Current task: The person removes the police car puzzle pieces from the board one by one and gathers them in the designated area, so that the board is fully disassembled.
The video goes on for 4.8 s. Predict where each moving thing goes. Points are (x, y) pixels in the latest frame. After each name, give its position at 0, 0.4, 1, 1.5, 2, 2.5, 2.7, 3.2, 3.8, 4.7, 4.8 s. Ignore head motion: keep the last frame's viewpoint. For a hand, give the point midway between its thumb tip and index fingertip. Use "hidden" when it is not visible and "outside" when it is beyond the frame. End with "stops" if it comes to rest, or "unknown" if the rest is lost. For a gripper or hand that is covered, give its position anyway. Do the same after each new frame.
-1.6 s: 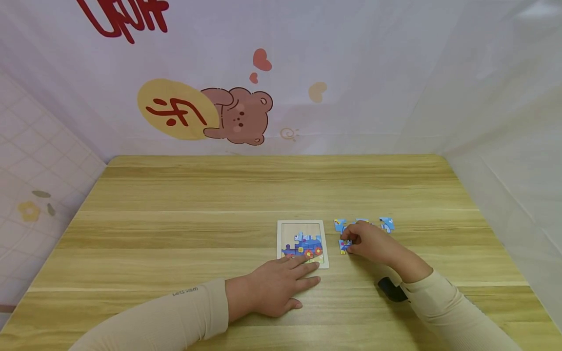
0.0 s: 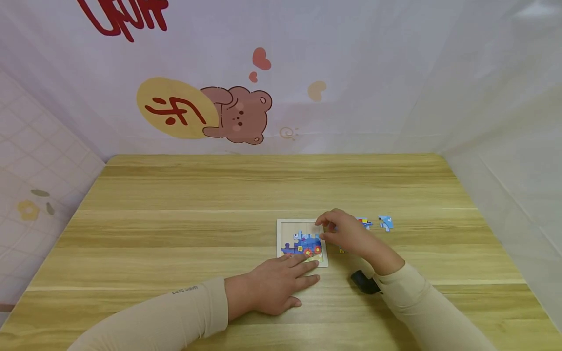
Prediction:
blue puzzle piece with white face: (299, 242) (299, 242) (299, 242) (300, 242) (300, 241) (301, 240) (300, 240) (301, 238) (318, 229) (347, 227) (350, 228)
right hand: (320, 233) (313, 233) (304, 237) (302, 240) (301, 239) (301, 237) (300, 237) (300, 235) (319, 225) (350, 222) (353, 223)

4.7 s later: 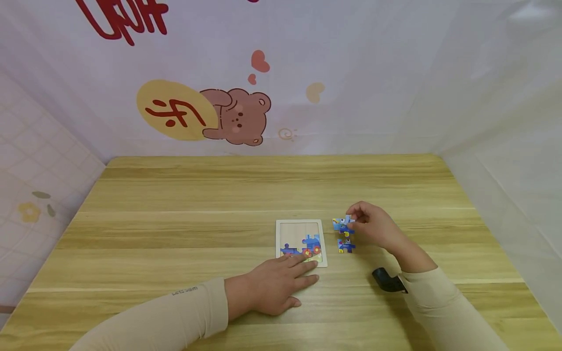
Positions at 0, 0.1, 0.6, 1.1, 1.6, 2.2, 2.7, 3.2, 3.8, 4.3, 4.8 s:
blue puzzle piece with white face: (346, 226) (349, 227) (361, 234) (365, 242) stops
right hand: (349, 222) (351, 222) (363, 231) (366, 238) (366, 241) (366, 241) (366, 242) (361, 235) (338, 233) (324, 235) (314, 239)

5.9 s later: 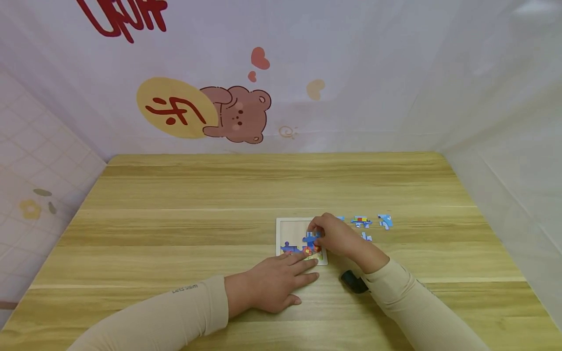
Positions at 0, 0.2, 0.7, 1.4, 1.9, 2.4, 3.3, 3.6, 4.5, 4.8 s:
blue puzzle piece with tabs: (312, 239) (312, 239) (313, 239) (313, 238) (321, 228) (339, 224) (373, 225) (380, 228) (389, 240) (389, 241)
right hand: (314, 240) (314, 240) (314, 239) (315, 239) (323, 229) (342, 223) (375, 225) (381, 229) (392, 242) (392, 244)

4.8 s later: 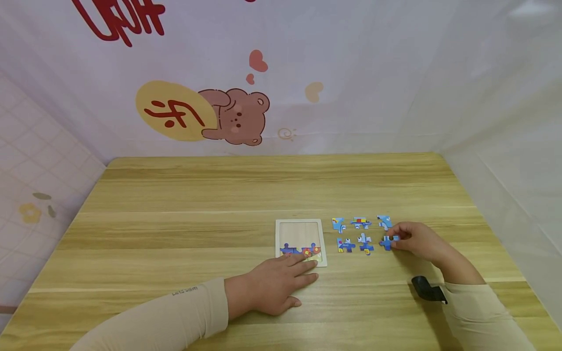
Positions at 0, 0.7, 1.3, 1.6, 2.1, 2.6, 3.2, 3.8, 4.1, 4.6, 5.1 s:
right hand: (391, 244) (392, 245) (391, 246) (392, 246) (390, 239) (376, 234) (348, 227) (320, 234) (309, 238) (296, 248) (290, 252)

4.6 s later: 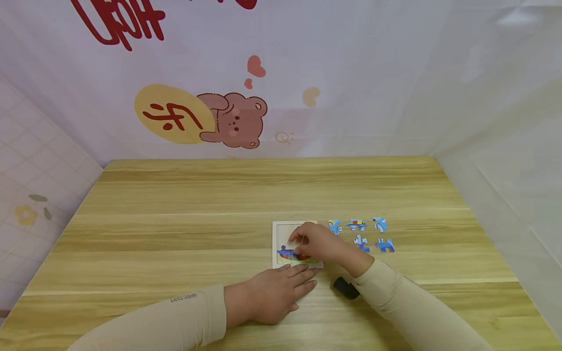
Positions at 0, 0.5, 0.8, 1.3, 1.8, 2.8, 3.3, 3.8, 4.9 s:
blue and green corner puzzle piece: (284, 254) (284, 255) (283, 255) (284, 254) (284, 255) (302, 242) (324, 245) (338, 255) (346, 265)
right hand: (293, 250) (286, 253) (285, 253) (285, 251) (288, 253) (306, 238) (326, 241) (339, 252) (347, 265)

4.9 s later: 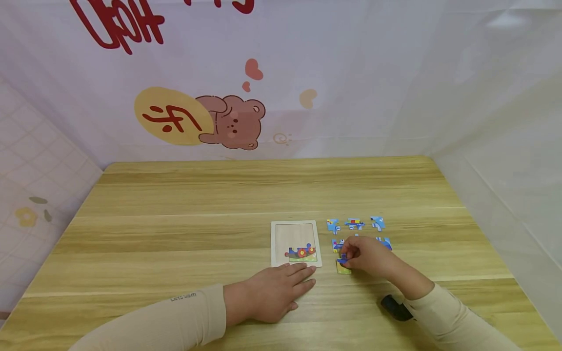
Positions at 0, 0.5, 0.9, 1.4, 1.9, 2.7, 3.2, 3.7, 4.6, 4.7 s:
blue and green puzzle piece with red tab: (294, 255) (294, 255) (294, 255) (294, 255) (294, 255) (293, 256) (294, 257) (294, 252) (327, 238) (330, 239)
right hand: (344, 264) (344, 266) (333, 253) (308, 248) (296, 252) (296, 256) (293, 255) (294, 250) (328, 237) (331, 237)

